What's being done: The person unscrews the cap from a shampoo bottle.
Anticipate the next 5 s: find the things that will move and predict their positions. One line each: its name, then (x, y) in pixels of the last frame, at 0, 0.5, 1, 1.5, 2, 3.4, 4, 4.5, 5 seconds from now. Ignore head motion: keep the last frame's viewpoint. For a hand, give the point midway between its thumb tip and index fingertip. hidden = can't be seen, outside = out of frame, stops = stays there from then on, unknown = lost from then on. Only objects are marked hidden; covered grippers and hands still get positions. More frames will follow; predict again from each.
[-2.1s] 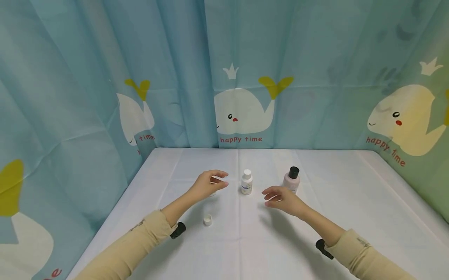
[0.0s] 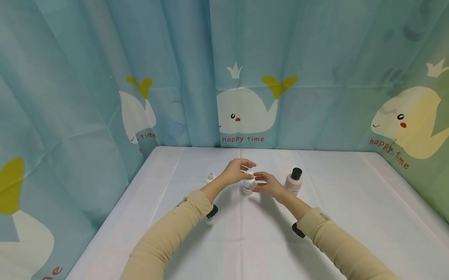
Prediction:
small white shampoo bottle: (248, 185) (250, 186) (250, 187) (253, 186) (259, 175) (262, 185) (264, 195) (264, 205) (265, 208)
white screw cap: (250, 173) (251, 174) (251, 174) (252, 173) (252, 160) (249, 170) (249, 183) (250, 193) (252, 194)
left hand: (254, 172) (255, 175) (254, 175) (255, 172) (256, 159) (253, 171) (252, 184) (253, 193) (255, 195)
right hand: (253, 182) (249, 184) (248, 185) (251, 184) (255, 173) (256, 184) (258, 197) (260, 207) (260, 208)

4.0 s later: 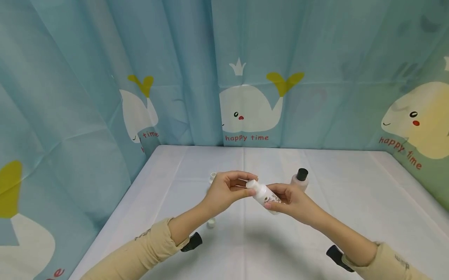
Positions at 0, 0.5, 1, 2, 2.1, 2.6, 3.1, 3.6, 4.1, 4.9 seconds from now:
small white shampoo bottle: (268, 198) (268, 209) (269, 212) (267, 192) (267, 189) (267, 204) (266, 209) (263, 208) (261, 196) (264, 190)
white screw cap: (253, 186) (253, 196) (255, 199) (253, 181) (253, 178) (257, 184) (257, 188) (252, 189) (252, 178) (254, 172)
left hand: (256, 187) (256, 196) (259, 198) (256, 180) (256, 177) (261, 181) (260, 187) (256, 189) (258, 177) (261, 170)
right hand: (262, 200) (263, 211) (264, 212) (260, 193) (260, 191) (260, 201) (260, 204) (257, 204) (256, 191) (257, 187)

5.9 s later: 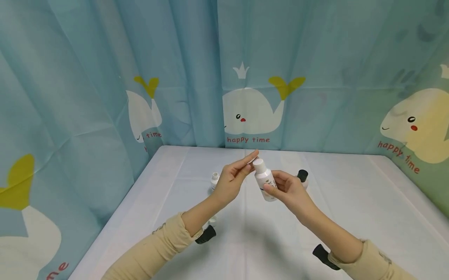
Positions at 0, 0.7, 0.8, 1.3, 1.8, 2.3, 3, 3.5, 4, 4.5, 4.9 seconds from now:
small white shampoo bottle: (267, 184) (267, 186) (267, 186) (267, 188) (271, 187) (273, 193) stops
white screw cap: (259, 165) (259, 168) (259, 167) (257, 167) (261, 167) (262, 176) (258, 179) stops
left hand: (256, 160) (259, 167) (258, 168) (259, 169) (264, 163) (260, 175) (260, 181) (264, 175) (259, 176) (263, 179) (264, 180)
right hand: (263, 181) (263, 182) (263, 182) (262, 185) (265, 185) (269, 192) stops

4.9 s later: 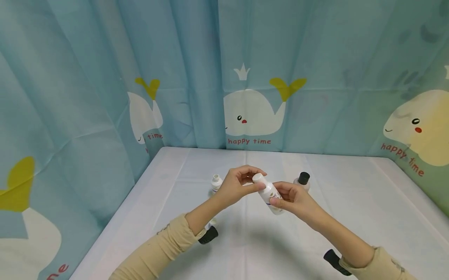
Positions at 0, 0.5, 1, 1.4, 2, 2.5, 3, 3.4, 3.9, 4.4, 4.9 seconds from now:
left hand: (264, 181) (263, 183) (260, 177) (261, 180) (262, 184) (261, 186) (255, 170) (259, 176) (261, 180) (258, 180) (261, 169)

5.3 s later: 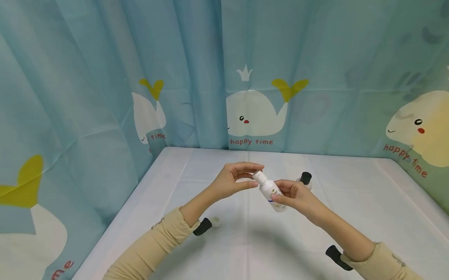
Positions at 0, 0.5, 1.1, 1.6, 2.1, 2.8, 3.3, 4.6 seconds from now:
white screw cap: (260, 177) (259, 178) (259, 177) (258, 176) (258, 179) (255, 177) (254, 178) (251, 187)
left hand: (259, 177) (261, 178) (261, 176) (258, 174) (258, 180) (254, 178) (255, 179) (253, 189)

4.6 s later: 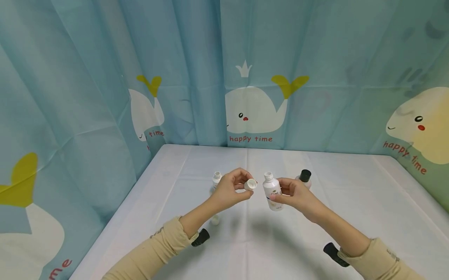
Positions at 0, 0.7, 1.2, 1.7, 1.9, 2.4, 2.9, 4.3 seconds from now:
small white shampoo bottle: (273, 194) (274, 192) (273, 191) (275, 189) (276, 188) (273, 186) (264, 183) (259, 184)
white screw cap: (250, 185) (254, 191) (256, 201) (258, 209) (259, 212) (261, 220) (263, 225) (262, 225)
left hand: (252, 188) (255, 195) (258, 204) (260, 211) (260, 214) (263, 223) (265, 229) (262, 229)
right hand: (268, 193) (270, 190) (270, 190) (273, 187) (274, 187) (272, 185) (262, 183) (257, 183)

